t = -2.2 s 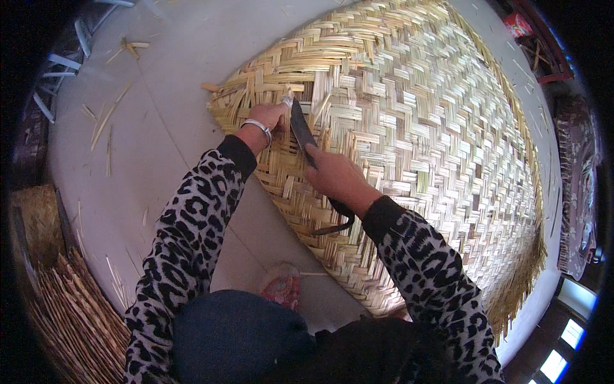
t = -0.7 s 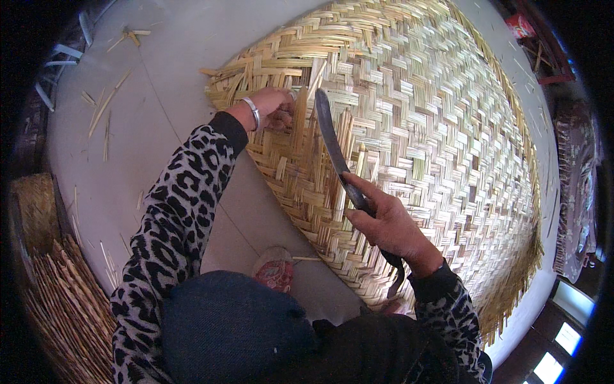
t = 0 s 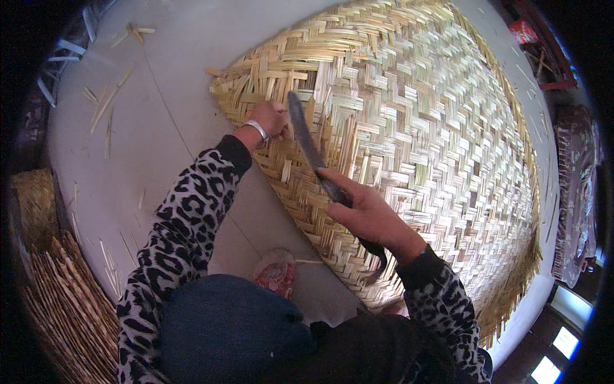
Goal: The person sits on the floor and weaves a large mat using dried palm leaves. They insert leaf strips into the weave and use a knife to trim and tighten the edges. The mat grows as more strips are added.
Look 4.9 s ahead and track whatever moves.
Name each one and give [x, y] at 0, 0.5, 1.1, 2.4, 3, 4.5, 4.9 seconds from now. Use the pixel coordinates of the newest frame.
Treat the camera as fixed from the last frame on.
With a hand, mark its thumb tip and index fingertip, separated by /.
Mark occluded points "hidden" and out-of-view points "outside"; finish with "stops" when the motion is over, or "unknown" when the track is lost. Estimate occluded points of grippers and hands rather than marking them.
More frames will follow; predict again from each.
long curved dark knife with hooked handle: [319, 169] [315, 148] [312, 144] [326, 173] [321, 157] [314, 156] [350, 205]
left hand: [291, 114]/[286, 120] [292, 102]/[291, 109] [301, 106]/[292, 121] [297, 116]/[289, 117] [293, 108]/[288, 115] [300, 122]/[280, 118] [299, 112]/[285, 111]
right hand: [331, 209]/[324, 178] [309, 167]/[317, 159] [304, 164]/[313, 153] [333, 199]/[327, 175] [317, 173]/[324, 174] [308, 178]/[316, 159] [361, 240]/[353, 207]

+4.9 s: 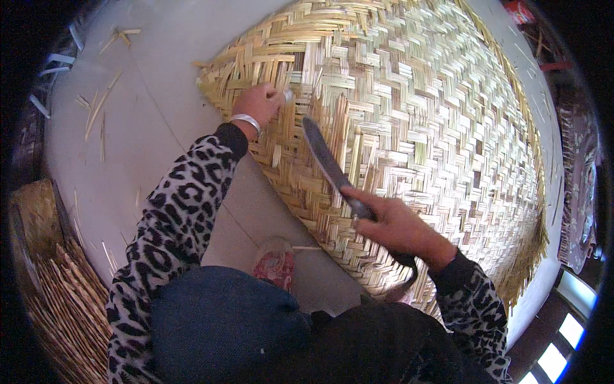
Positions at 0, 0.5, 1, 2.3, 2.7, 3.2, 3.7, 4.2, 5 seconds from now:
long curved dark knife with hooked handle: [343, 187] [329, 180] [318, 160] [313, 146] [351, 191] [333, 196] [331, 186] [332, 176] [319, 157]
left hand: [288, 95]/[274, 95] [297, 120]/[298, 128] [291, 104]/[293, 114] [303, 120]/[285, 117] [299, 110]/[287, 112] [310, 124]/[310, 128] [302, 124]/[298, 129] [300, 123]/[300, 128] [304, 120]/[296, 133]
right hand: [357, 224]/[348, 190] [345, 213]/[331, 180] [319, 181]/[319, 157] [309, 171]/[316, 154] [356, 219]/[355, 185] [345, 224]/[331, 188] [338, 208]/[329, 183] [335, 199]/[333, 180] [316, 183]/[321, 159]

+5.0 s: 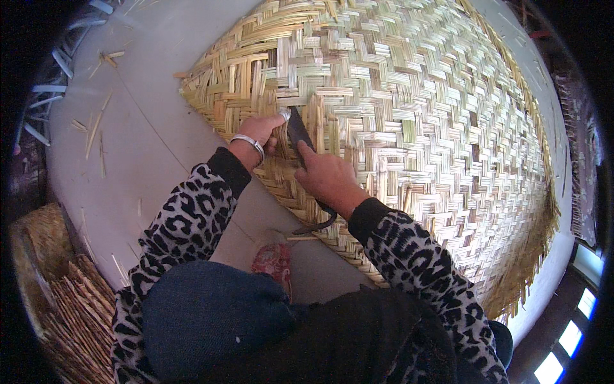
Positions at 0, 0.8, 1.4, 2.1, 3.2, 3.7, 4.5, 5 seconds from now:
long curved dark knife with hooked handle: [303, 147] [336, 197] [356, 176] [314, 197] [308, 200] [325, 174] [319, 170] [316, 158]
left hand: [284, 114]/[279, 127] [288, 121]/[271, 120] [307, 122]/[306, 124] [311, 138]/[315, 137] [301, 139]/[290, 143] [290, 128]/[291, 132] [290, 125]/[290, 129] [293, 123]/[290, 133]
right hand: [302, 173]/[306, 148] [348, 229]/[340, 198] [366, 213]/[355, 177] [334, 239]/[314, 199] [325, 240]/[307, 200] [329, 200]/[328, 177] [321, 194]/[322, 169] [318, 185]/[317, 157]

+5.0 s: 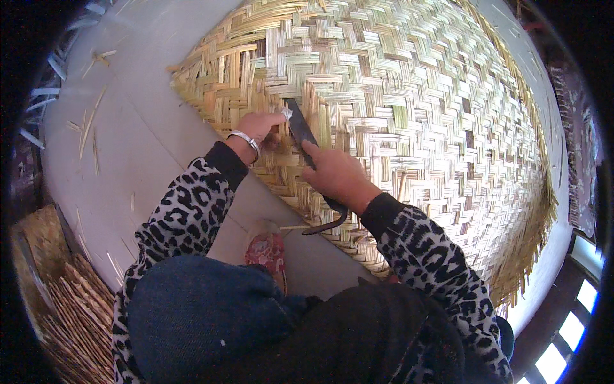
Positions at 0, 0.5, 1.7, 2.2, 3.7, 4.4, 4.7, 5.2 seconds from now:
long curved dark knife with hooked handle: [306, 144] [307, 146] [342, 170] [339, 139] [329, 176] [316, 155] [314, 155] [310, 148]
left hand: [283, 111]/[280, 122] [287, 114]/[267, 119] [289, 77]/[291, 72] [282, 89]/[281, 90] [297, 129]/[289, 137] [287, 119]/[285, 125] [287, 118]/[288, 127] [296, 121]/[292, 133]
right hand: [308, 171]/[307, 143] [309, 180]/[310, 153] [368, 200]/[346, 169] [352, 159]/[346, 134] [339, 205]/[327, 174] [319, 179]/[317, 161] [315, 176]/[313, 157] [307, 176]/[313, 154]

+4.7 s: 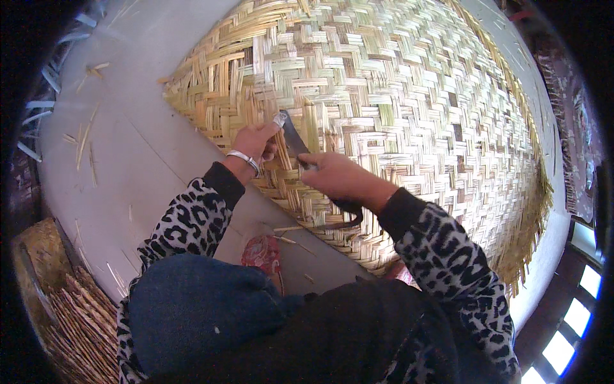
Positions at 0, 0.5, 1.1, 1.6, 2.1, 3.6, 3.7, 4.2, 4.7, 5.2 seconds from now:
long curved dark knife with hooked handle: [303, 156] [300, 150] [311, 167] [358, 171] [325, 185] [360, 206] [371, 192] [345, 198] [331, 182] [321, 170]
left hand: [275, 123]/[277, 132] [284, 126]/[281, 137] [287, 135]/[264, 140] [303, 133]/[304, 135] [292, 145]/[287, 153] [293, 141]/[280, 142] [293, 133]/[283, 136] [303, 152]/[298, 160] [300, 143]/[299, 149] [305, 157]/[300, 166]
right hand: [304, 176]/[303, 159] [297, 178]/[302, 156] [317, 197]/[314, 173] [369, 199]/[351, 165] [336, 211]/[323, 185] [373, 232]/[361, 204] [389, 223]/[372, 193] [355, 223]/[341, 196] [334, 210]/[331, 185] [323, 194]/[321, 167]

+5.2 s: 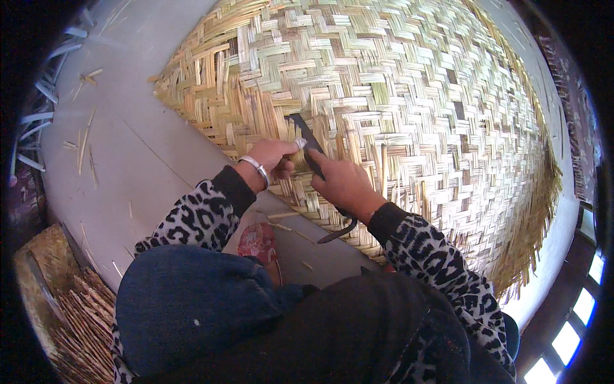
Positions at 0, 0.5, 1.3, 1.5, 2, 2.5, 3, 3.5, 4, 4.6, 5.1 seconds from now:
long curved dark knife with hooked handle: [314, 154] [315, 155] [363, 202] [354, 216] [348, 187] [328, 177] [323, 178] [326, 166] [326, 169] [369, 201] [358, 203]
left hand: [297, 141]/[293, 151] [297, 137]/[279, 138] [310, 130]/[308, 137] [310, 143]/[307, 150] [303, 144]/[304, 148] [301, 136]/[306, 141] [299, 137]/[303, 144] [303, 152]/[307, 158] [309, 149]/[295, 153] [304, 128]/[290, 136] [323, 154]/[325, 154]
right hand: [316, 179]/[313, 151] [319, 185]/[316, 157] [395, 235]/[373, 202] [380, 249]/[360, 215] [359, 213]/[351, 187] [330, 205]/[333, 178] [324, 205]/[327, 180] [330, 196]/[328, 168] [330, 196]/[329, 167] [378, 229]/[371, 201] [372, 238]/[362, 204]

